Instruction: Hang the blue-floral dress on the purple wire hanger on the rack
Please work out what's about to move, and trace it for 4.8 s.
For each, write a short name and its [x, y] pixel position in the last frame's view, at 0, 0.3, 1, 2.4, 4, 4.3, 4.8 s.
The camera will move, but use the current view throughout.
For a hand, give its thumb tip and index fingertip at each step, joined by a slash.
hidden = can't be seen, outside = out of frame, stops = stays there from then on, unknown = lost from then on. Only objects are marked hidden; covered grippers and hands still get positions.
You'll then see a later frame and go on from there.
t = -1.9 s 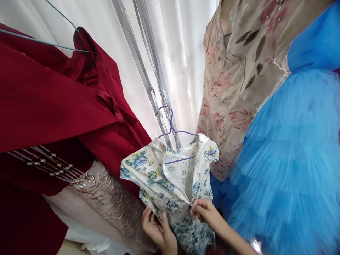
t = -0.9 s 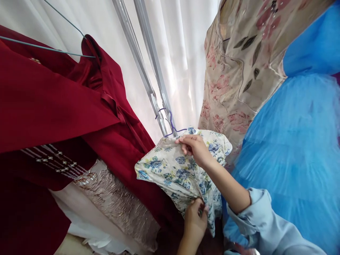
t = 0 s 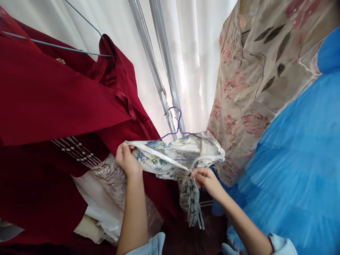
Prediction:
blue-floral white dress: [181, 166] [196, 178] [199, 229] [175, 179] [197, 231] [135, 199] [168, 179]
purple wire hanger: [179, 136] [179, 136] [179, 136] [179, 134] [175, 190] [144, 150] [171, 139]
right hand: [192, 175]/[191, 180] [187, 190]/[187, 197] [198, 209]/[198, 211] [203, 137]/[201, 140] [190, 224]/[193, 223] [189, 236]/[177, 206] [203, 205]/[198, 200]

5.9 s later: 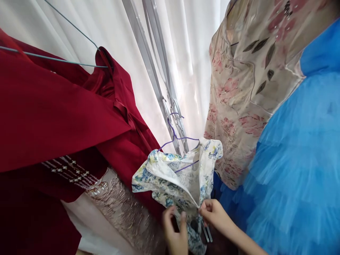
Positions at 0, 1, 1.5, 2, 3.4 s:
blue-floral white dress: [180, 190] [199, 190] [191, 177] [199, 190] [190, 198]
purple wire hanger: [176, 145] [176, 145] [176, 145] [176, 145] [184, 145]
left hand: [183, 213]/[174, 207] [186, 184]/[183, 176] [154, 148]/[160, 153] [163, 181]/[167, 188] [152, 159]/[153, 162]
right hand: [196, 210]/[200, 215] [185, 148]/[185, 155] [193, 164]/[197, 169] [192, 188]/[197, 199] [203, 160]/[203, 165]

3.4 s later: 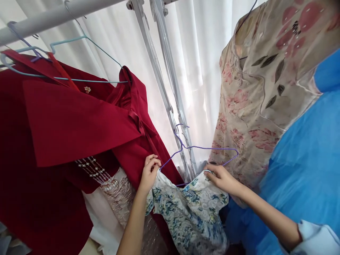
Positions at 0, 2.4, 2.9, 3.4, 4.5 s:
blue-floral white dress: [191, 209] [166, 243] [183, 209] [184, 201] [191, 198]
right hand: [207, 172]/[207, 177] [184, 233]/[181, 232] [218, 230]/[214, 238] [203, 224]/[201, 212] [203, 208]/[206, 221]

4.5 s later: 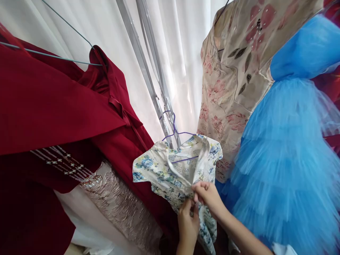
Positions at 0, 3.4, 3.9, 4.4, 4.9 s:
blue-floral white dress: [180, 181] [196, 184] [190, 175] [204, 163] [210, 171]
purple wire hanger: [177, 140] [167, 145] [174, 140] [172, 143] [172, 143]
left hand: [196, 205]/[198, 208] [160, 192]/[169, 201] [144, 170]/[144, 182] [148, 162]/[138, 157] [210, 195]/[208, 189]
right hand: [191, 185]/[195, 194] [195, 147]/[199, 146] [199, 141]/[203, 139] stops

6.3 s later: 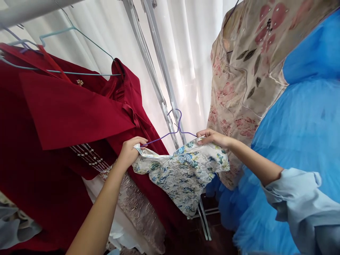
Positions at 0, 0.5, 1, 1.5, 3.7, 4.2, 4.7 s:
blue-floral white dress: [183, 174] [189, 186] [200, 194] [157, 234] [178, 185] [189, 175] [182, 175]
purple wire hanger: [178, 136] [179, 140] [195, 145] [164, 170] [175, 140] stops
left hand: [142, 146]/[147, 147] [156, 148]/[162, 143] [174, 153]/[178, 149] [180, 145]/[184, 160] unknown
right hand: [198, 145]/[205, 142] [197, 150]/[205, 148] [218, 163]/[220, 163] [178, 227]/[175, 195] [197, 190]/[202, 195] [197, 199]/[203, 205] [190, 197]/[195, 203]

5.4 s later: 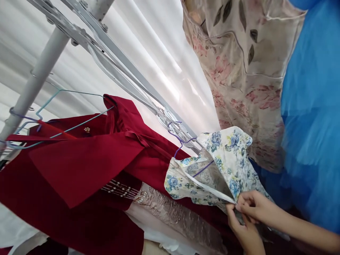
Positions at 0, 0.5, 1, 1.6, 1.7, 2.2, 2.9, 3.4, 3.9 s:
blue-floral white dress: [218, 174] [219, 180] [213, 183] [205, 186] [201, 179] [235, 204] [244, 234] [223, 213] [220, 198]
left hand: [237, 208]/[237, 203] [244, 210]/[250, 215] [235, 204]/[236, 203] [165, 161]/[170, 160] [151, 165]/[154, 164] [194, 183]/[198, 185] [230, 214]/[238, 214] [187, 214]/[189, 209] [166, 178]/[169, 174]
right hand: [234, 206]/[241, 214] [210, 171]/[221, 181] [191, 158]/[196, 164] [202, 165]/[211, 169] [208, 171]/[217, 176] [217, 184]/[224, 194] [230, 211]/[236, 221] [234, 176]/[243, 176] [221, 147]/[220, 149]

